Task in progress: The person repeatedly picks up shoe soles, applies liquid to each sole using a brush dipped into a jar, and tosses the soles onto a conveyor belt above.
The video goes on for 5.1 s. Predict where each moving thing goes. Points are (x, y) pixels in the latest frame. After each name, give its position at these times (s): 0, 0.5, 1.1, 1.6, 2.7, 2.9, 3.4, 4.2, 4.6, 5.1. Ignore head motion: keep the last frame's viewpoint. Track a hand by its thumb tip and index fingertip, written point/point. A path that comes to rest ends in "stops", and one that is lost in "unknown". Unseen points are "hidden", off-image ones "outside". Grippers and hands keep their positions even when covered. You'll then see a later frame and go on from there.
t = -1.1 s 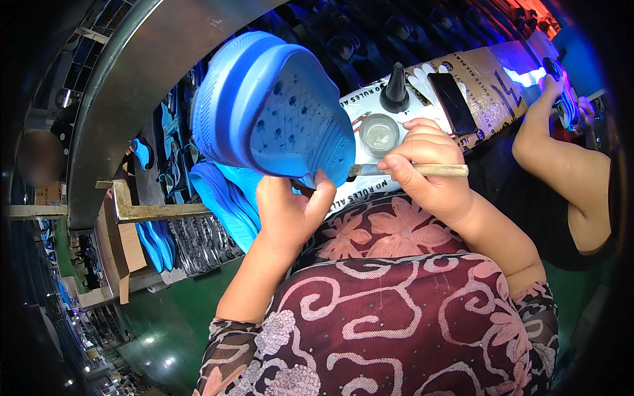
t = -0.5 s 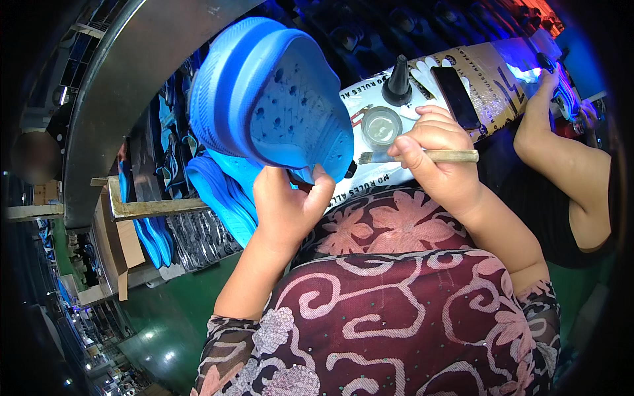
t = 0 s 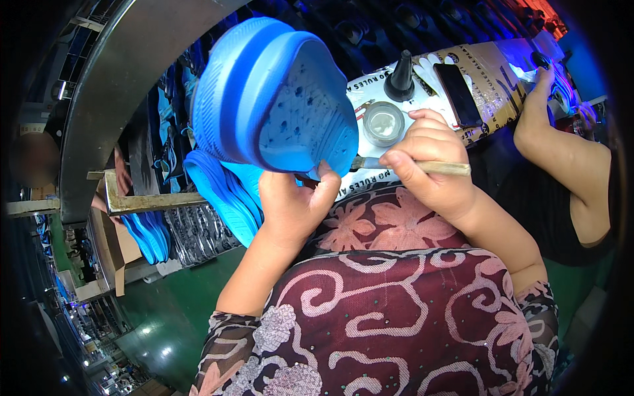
blue shoe sole: (279, 104) (274, 105) (276, 104) (302, 76) hidden hidden hidden hidden hidden hidden
blue shoe sole: (222, 198) (222, 198) (222, 198) (222, 198) (222, 198) (222, 198) (222, 198) (260, 118) (280, 82) (277, 85)
wooden-handled brush: (412, 165) (417, 167) (409, 159) (500, 141) (458, 137) (452, 137) (414, 115) (452, 119) (425, 161) (418, 159)
left hand: (322, 166)/(314, 149) (319, 166)/(311, 147) (320, 165)/(313, 150) (328, 169)/(304, 104) (203, 225)/(192, 219) (227, 218)/(228, 219) (217, 222)/(215, 219) (303, 171)/(283, 150) (323, 157)/(302, 130) (322, 159)/(299, 133)
right hand: (389, 156)/(397, 162) (392, 157)/(396, 165) (388, 146)/(397, 156) (477, 131)/(463, 145) (453, 124)/(442, 138) (452, 119)/(440, 135) (401, 108)/(405, 115) (457, 94)/(439, 113) (401, 150)/(404, 157) (391, 147)/(401, 156)

